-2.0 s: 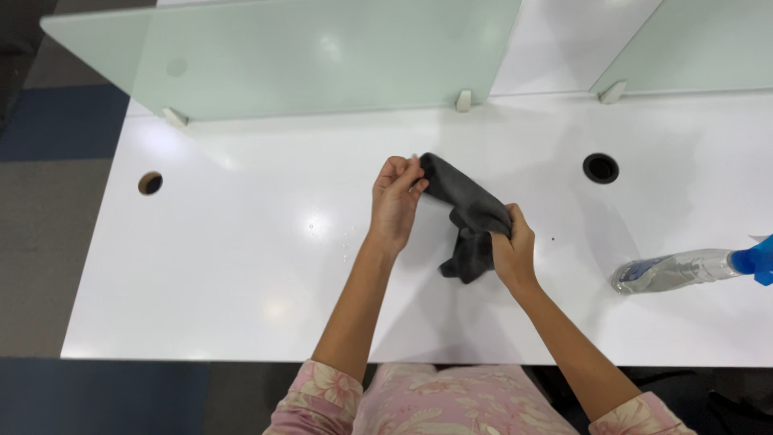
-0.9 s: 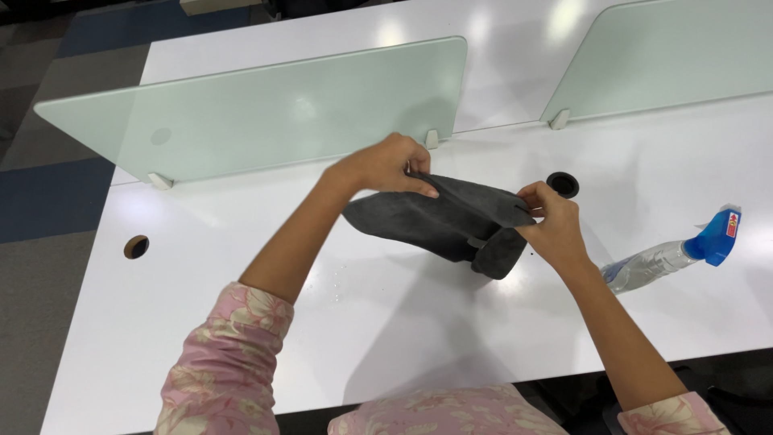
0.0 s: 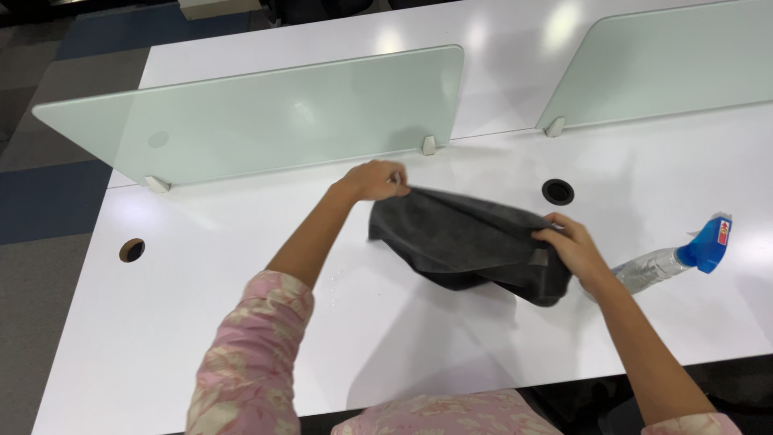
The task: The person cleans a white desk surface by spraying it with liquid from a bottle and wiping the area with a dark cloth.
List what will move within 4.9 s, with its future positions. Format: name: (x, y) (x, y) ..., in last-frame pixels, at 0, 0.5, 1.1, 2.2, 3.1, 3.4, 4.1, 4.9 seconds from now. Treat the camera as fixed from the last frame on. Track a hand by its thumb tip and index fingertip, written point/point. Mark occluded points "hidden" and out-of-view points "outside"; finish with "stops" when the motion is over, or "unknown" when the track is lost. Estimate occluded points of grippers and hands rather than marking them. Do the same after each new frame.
dark gray cloth: (469, 243) (508, 197) (415, 263) (409, 233) (405, 205) (404, 211) (400, 212) (392, 220)
left hand: (408, 195)/(402, 186) (425, 103)/(417, 98) (302, 231)/(293, 220) (299, 214)/(283, 203) (297, 211)/(284, 200) (297, 212)/(284, 202) (293, 214)/(283, 202) (291, 214)/(279, 204)
right hand: (539, 233)/(536, 233) (543, 225)/(537, 203) (366, 282)/(367, 268) (353, 206)/(353, 189) (354, 171)/(361, 157) (348, 212)/(352, 193) (357, 180)/(363, 165) (346, 224)/(350, 205)

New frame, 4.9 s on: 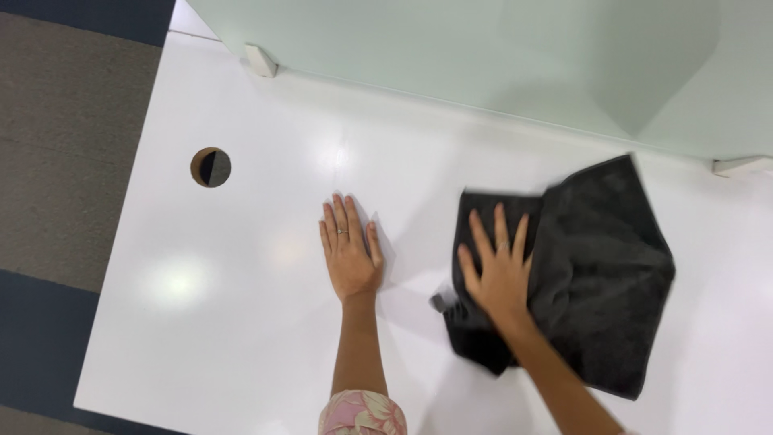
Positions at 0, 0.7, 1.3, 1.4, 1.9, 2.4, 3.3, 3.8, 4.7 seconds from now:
dark gray cloth: (560, 278) (548, 295) (559, 253) (554, 259) (532, 322) (527, 311) (529, 298) (522, 301) (562, 344)
left hand: (368, 224)/(347, 197) (372, 222)/(349, 195) (375, 218)/(352, 192) (375, 212)/(350, 185) (373, 194)/(346, 171) (369, 252)/(359, 220) (366, 292)/(356, 261) (367, 285)/(354, 255) (371, 279)/(356, 249)
right hand: (462, 251)/(473, 218) (471, 223)/(483, 188) (475, 177)/(491, 143) (468, 201)/(484, 167) (438, 327)/(448, 292) (434, 310)/(444, 273) (437, 283)/(451, 249) (432, 303)/(446, 269) (503, 352)/(524, 321)

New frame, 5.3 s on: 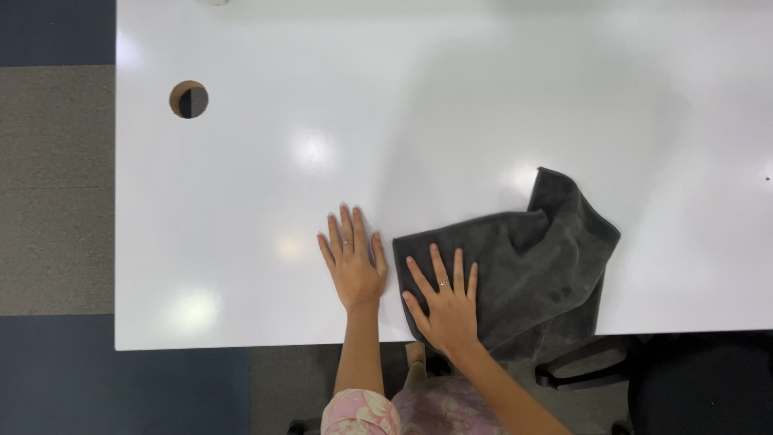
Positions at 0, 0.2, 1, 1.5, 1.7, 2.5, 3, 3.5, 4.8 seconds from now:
dark gray cloth: (517, 272) (528, 267) (523, 265) (519, 271) (518, 275) (492, 203) (509, 127) (515, 138) (580, 323)
left hand: (374, 235)/(355, 209) (374, 233)/(353, 207) (386, 239)/(365, 213) (351, 244)/(336, 221) (349, 218)/(335, 195) (341, 182)/(322, 157) (348, 179)/(332, 151) unknown
right hand: (407, 295)/(409, 261) (429, 283)/(434, 248) (413, 260)/(414, 227) (440, 233)/(453, 199) (435, 236)/(446, 201) (410, 140)/(419, 104) (422, 47)/(440, 8) (422, 100)/(440, 60) (549, 283)/(544, 265)

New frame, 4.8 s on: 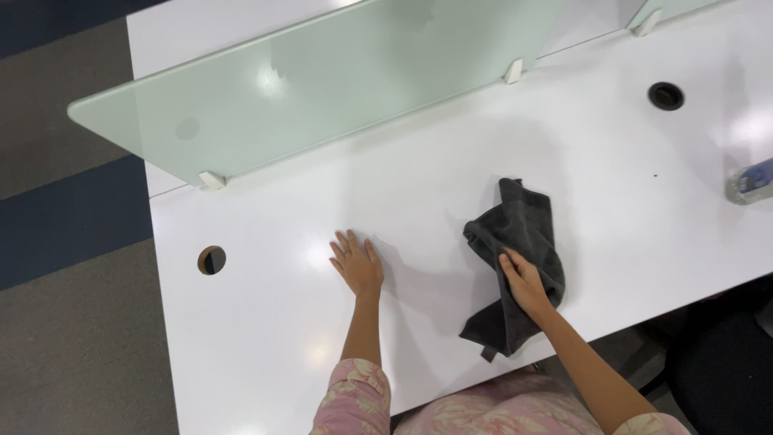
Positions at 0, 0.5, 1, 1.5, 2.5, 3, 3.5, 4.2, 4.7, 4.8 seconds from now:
dark gray cloth: (517, 266) (566, 200) (675, 19) (621, 149) stops
clear spray bottle with blue trigger head: (751, 182) (751, 182) (751, 182) (751, 182) (675, 143) (697, 154) (589, 182) (526, 214) (491, 230) (489, 234)
left hand: (367, 241)/(347, 232) (392, 227)/(361, 214) (406, 220)/(378, 204) (446, 162)/(415, 145) (464, 140)/(436, 130) (431, 216)/(408, 209) (413, 248)/(373, 236) (393, 226)/(349, 221) (383, 245)/(348, 241) (381, 244)/(348, 239)
right hand: (502, 256)/(499, 248) (658, 132)/(631, 127) outside (672, 46)/(667, 27) (675, 119)/(716, 59) (695, 128)/(723, 100) (584, 174)/(577, 142) (505, 199)/(505, 184) (462, 216)/(457, 203) (456, 223)/(449, 210)

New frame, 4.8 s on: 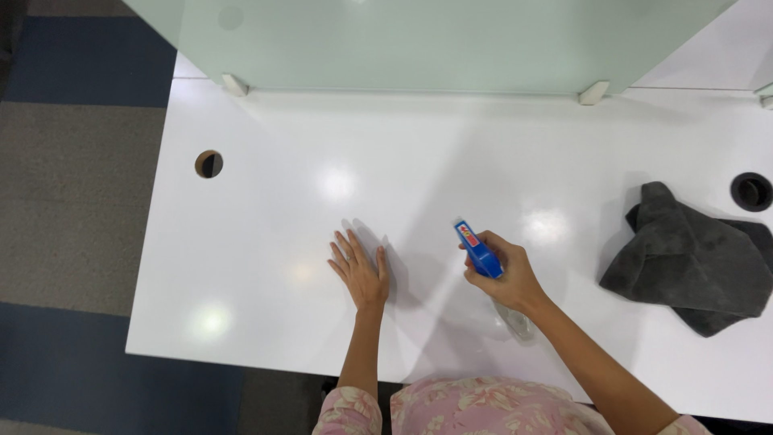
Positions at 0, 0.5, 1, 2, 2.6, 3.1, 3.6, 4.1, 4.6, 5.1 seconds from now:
clear spray bottle with blue trigger head: (498, 283) (497, 277) (493, 265) (546, 252) (508, 328) (541, 315) (574, 342) (544, 367) (622, 389) outside
left hand: (380, 248)/(346, 231) (385, 253)/(364, 232) (383, 251)/(364, 232) (369, 248)/(350, 230) (372, 257)/(351, 238) (373, 259)/(352, 239) (371, 258)/(351, 240) (371, 256)/(352, 239) (380, 240)/(361, 223) (418, 187)/(396, 177)
right hand: (467, 270)/(464, 252) (462, 238)/(467, 226) (460, 228)/(467, 228) (532, 209)/(531, 215) (458, 283)/(458, 273) (498, 260)/(505, 263) (510, 295)/(508, 271) (473, 326)/(474, 319) (524, 318)/(527, 318) (637, 242)/(634, 226)

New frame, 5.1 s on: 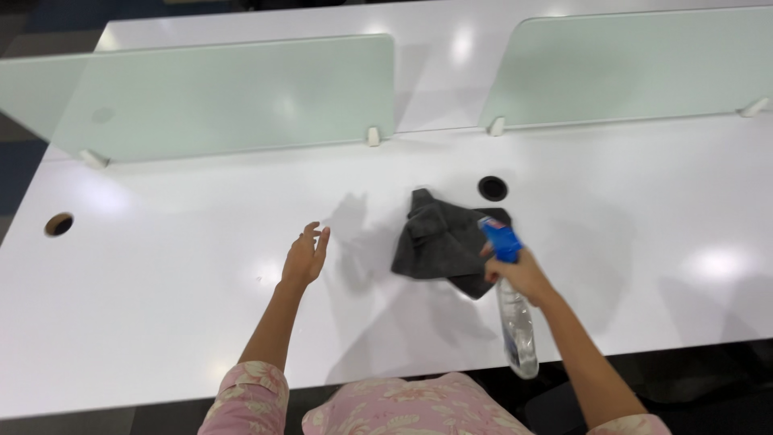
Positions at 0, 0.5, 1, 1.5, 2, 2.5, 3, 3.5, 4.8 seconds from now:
dark gray cloth: (447, 244) (447, 244) (447, 244) (447, 244) (441, 262) (447, 263) (401, 258) (397, 294) (412, 210)
clear spray bottle with blue trigger head: (512, 302) (699, 292) (681, 272) (647, 286) (647, 286) (647, 286) (647, 286) (647, 286) hidden
left hand: (328, 231)/(317, 226) (346, 209)/(333, 205) (346, 231)/(332, 227) (366, 261)/(357, 249) (399, 275)/(389, 271) (434, 190)/(430, 185) (382, 138)/(363, 133) (353, 148)/(351, 149) (272, 225)/(263, 214)
right hand: (489, 267)/(487, 255) (618, 227)/(647, 213) (598, 247)/(671, 239) (524, 286)/(545, 293) (474, 303)/(476, 278) (416, 259)/(448, 209) (442, 206)/(430, 193) (451, 245)/(451, 209) (388, 263)/(390, 237)

